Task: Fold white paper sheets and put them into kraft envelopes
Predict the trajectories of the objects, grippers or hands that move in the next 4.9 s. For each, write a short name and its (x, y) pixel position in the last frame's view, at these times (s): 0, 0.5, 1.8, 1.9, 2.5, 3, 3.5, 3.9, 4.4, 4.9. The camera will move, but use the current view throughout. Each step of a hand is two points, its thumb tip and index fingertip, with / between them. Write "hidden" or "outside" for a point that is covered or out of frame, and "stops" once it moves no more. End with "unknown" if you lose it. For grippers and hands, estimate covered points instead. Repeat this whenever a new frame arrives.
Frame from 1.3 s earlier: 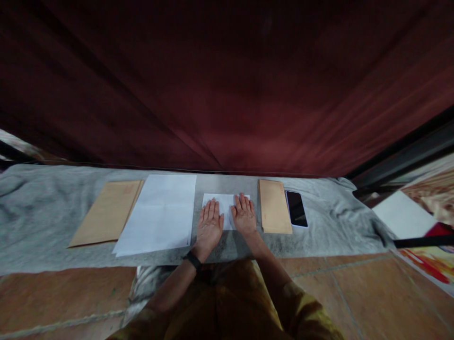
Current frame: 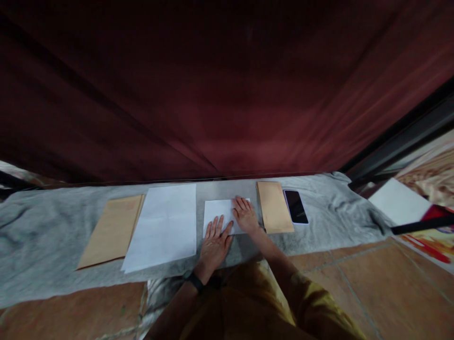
left hand: (229, 238)/(232, 224) (228, 237)/(229, 224) (223, 247)/(229, 236) (221, 248)/(230, 237) (214, 250)/(226, 236) (211, 251)/(221, 243) (205, 247)/(217, 239) (211, 230)/(212, 233) (210, 220)/(210, 224) (211, 216)/(210, 221)
right hand: (234, 211)/(232, 201) (241, 204)/(238, 202) (223, 224)/(218, 218) (221, 219)/(217, 212) (234, 212)/(227, 205) (251, 248)/(240, 239) (249, 237)/(240, 234) (245, 227)/(243, 229) (245, 217)/(242, 219) (246, 217)/(243, 220)

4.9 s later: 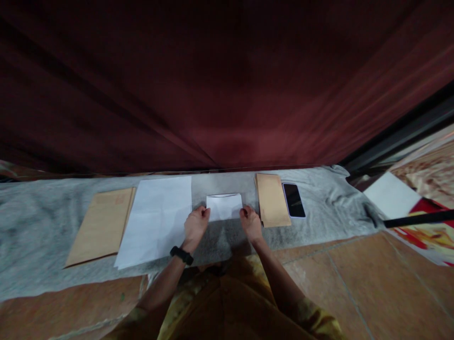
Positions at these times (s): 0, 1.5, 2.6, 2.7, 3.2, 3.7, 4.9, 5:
folded white paper sheet: (224, 207) (224, 207) (223, 207) (223, 207) (225, 207) (227, 207) (225, 218) (225, 216)
left hand: (208, 210)/(207, 214) (208, 207)/(205, 209) (224, 228)/(224, 213) (223, 228)/(224, 213) (220, 210)/(211, 198) (221, 209)/(211, 197) (211, 227)/(221, 214) (220, 222)/(221, 210)
right hand: (243, 211)/(241, 213) (225, 215)/(225, 204) (224, 212)/(223, 201) (222, 212)/(221, 201) (229, 213)/(232, 200) (236, 199)/(233, 193) (223, 221)/(220, 210) (225, 221)/(221, 209)

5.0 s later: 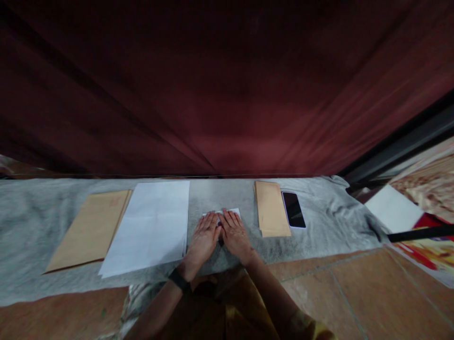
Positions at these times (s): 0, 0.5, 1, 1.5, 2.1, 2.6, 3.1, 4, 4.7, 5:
folded white paper sheet: (221, 224) (221, 226) (221, 226) (221, 227) (223, 236) (231, 241) (222, 225) (221, 229) (220, 226) (221, 224)
left hand: (216, 230)/(218, 217) (215, 230)/(205, 216) (209, 236)/(206, 220) (204, 227)/(202, 218) (208, 231)/(208, 234) (215, 234)/(213, 240) (204, 229)/(201, 231) (203, 226)/(203, 230) (207, 230)/(206, 228) (209, 233)/(209, 229)
right hand: (221, 229)/(218, 216) (228, 226)/(233, 211) (230, 224)/(232, 211) (233, 218)/(228, 216) (232, 223)/(228, 218) (230, 217)/(231, 224) (245, 225)/(243, 223) (241, 228)/(236, 229) (228, 233)/(222, 233) (219, 244)/(218, 232)

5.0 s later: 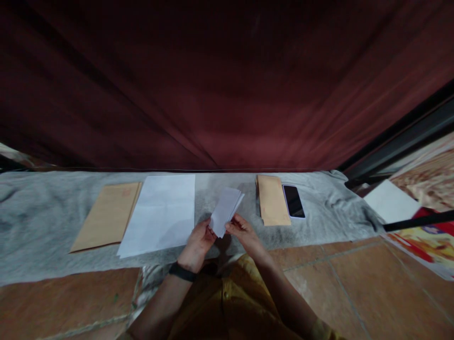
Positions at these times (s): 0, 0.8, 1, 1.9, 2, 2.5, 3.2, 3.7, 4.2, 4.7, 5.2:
folded white paper sheet: (226, 212) (229, 212) (230, 216) (231, 222) (231, 223) (229, 216) stops
right hand: (225, 226)/(223, 217) (229, 230)/(226, 222) (231, 228)/(229, 222) (250, 213)/(242, 213) (251, 213)/(246, 209) (244, 215)/(243, 217) (244, 213)/(243, 215) (228, 222)/(226, 210) (225, 223)/(225, 210) (236, 221)/(241, 207) (242, 213)/(241, 212)

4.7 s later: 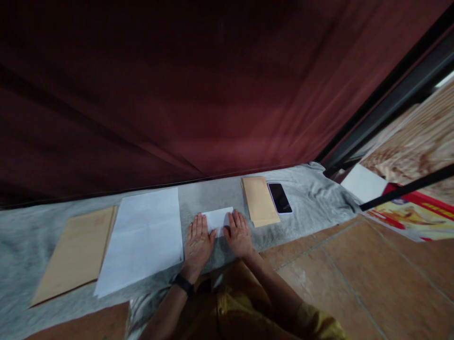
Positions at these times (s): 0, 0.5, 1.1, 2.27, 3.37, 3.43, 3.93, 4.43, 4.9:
kraft envelope with red print: (75, 252) (75, 252) (75, 252) (75, 252) (75, 252) (75, 252) (126, 236) (160, 224) (187, 224)
left hand: (214, 231)/(205, 217) (211, 231)/(204, 217) (199, 223)/(196, 212) (214, 232)/(210, 218) unknown
right hand: (227, 228)/(230, 213) (232, 219)/(231, 218) (231, 220)/(231, 216) (221, 231)/(221, 217) (221, 231)/(223, 216) (221, 230)/(223, 215) (219, 230)/(223, 214) (224, 226)/(225, 214) (219, 225)/(214, 224)

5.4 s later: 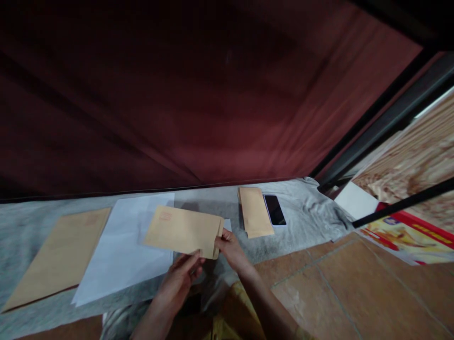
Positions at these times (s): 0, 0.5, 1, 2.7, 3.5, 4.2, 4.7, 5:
folded white paper sheet: (226, 227) (226, 227) (226, 227) (226, 227) (210, 237) stops
kraft envelope with red print: (184, 231) (174, 266) (175, 267) (173, 258) (153, 249) (144, 244) (139, 245) (139, 245)
right hand: (209, 237)/(205, 236) (206, 258)/(200, 256) (201, 254)/(198, 254) (198, 244)/(197, 243) (219, 235)/(213, 228) (208, 245)/(207, 230) (214, 232)/(212, 220) (213, 238)/(211, 225)

